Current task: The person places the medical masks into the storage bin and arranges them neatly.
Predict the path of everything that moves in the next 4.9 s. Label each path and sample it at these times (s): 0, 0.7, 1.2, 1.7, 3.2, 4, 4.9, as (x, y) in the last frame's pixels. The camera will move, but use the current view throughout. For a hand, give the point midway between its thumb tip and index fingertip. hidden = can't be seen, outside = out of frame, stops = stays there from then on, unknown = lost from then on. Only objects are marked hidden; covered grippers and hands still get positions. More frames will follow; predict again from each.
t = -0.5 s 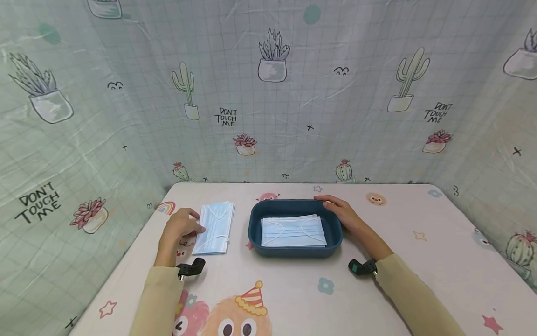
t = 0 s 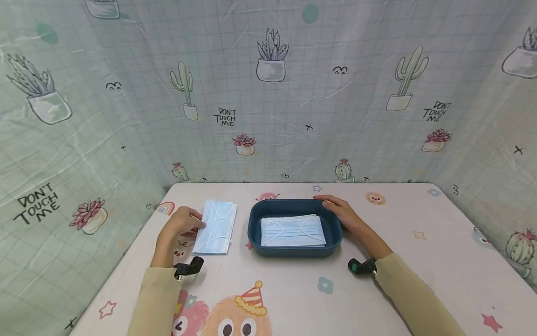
light blue medical mask: (215, 227) (213, 225) (214, 222) (215, 220) (228, 193) (255, 197) (284, 215)
left hand: (200, 225) (198, 223) (199, 215) (204, 216) (217, 189) (246, 193) (281, 206)

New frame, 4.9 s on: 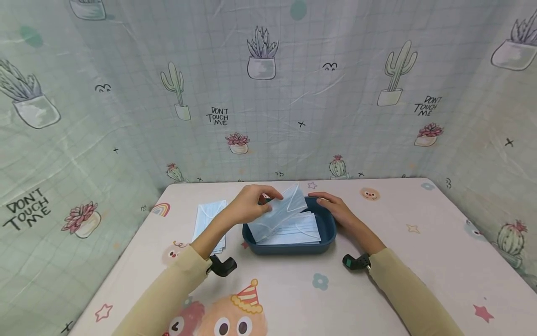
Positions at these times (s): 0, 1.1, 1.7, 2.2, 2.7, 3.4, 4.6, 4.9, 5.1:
light blue medical mask: (278, 214) (287, 229) stops
left hand: (274, 204) (284, 221) (281, 218) (282, 218) (285, 217) (283, 218) (262, 201) (229, 201) (212, 203)

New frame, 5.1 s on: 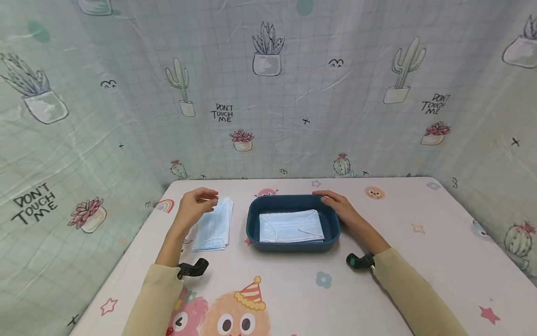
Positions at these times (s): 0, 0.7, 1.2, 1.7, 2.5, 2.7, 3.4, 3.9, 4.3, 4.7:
light blue medical mask: (213, 225) (213, 225) (213, 225) (211, 224) (211, 222) (211, 223) (211, 220) (211, 213) (213, 207) (216, 207)
left hand: (215, 198) (200, 211) (200, 220) (200, 221) (200, 216) (200, 217) (199, 215) (199, 205) (203, 200) (206, 199)

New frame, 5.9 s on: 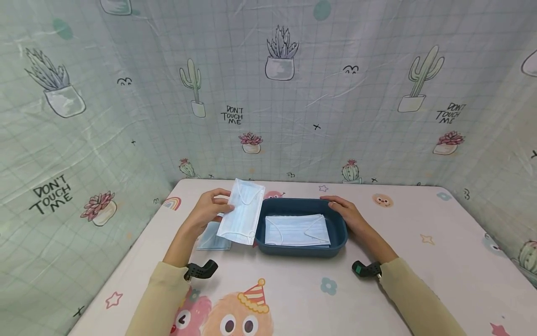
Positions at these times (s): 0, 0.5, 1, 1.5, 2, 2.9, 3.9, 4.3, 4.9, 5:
light blue medical mask: (242, 212) (250, 216) (257, 220) (270, 211) (293, 208) (297, 223) (298, 227) stops
left hand: (231, 202) (242, 207) (248, 209) (264, 197) (291, 192) (303, 211) (301, 213) (299, 216) (300, 214) (298, 211)

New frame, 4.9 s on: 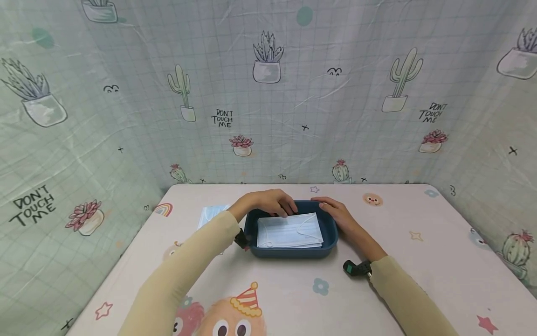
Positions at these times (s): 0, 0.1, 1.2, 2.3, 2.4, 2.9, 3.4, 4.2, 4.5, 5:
light blue medical mask: (211, 216) (211, 216) (211, 216) (211, 216) (211, 216) (211, 216) (211, 216) (211, 216) (205, 228) (204, 228)
left hand: (290, 215) (288, 211) (242, 198) (194, 213) (195, 217) (197, 228) stops

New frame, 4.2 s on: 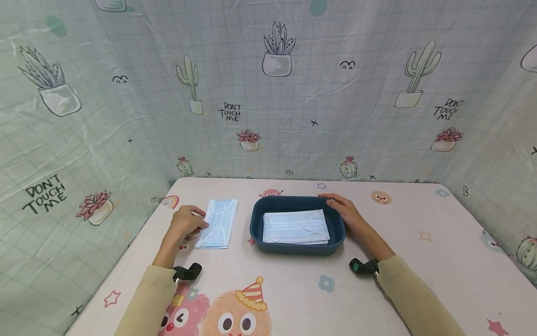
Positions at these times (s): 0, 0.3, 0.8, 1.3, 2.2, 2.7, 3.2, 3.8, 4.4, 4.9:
light blue medical mask: (216, 223) (217, 223) (216, 223) (216, 223) (216, 223) (216, 223) (214, 222) (212, 216) (215, 208) (219, 206)
left hand: (203, 221) (203, 221) (203, 218) (203, 217) (206, 219) (207, 220) (206, 218) (206, 211) (207, 203) (211, 201)

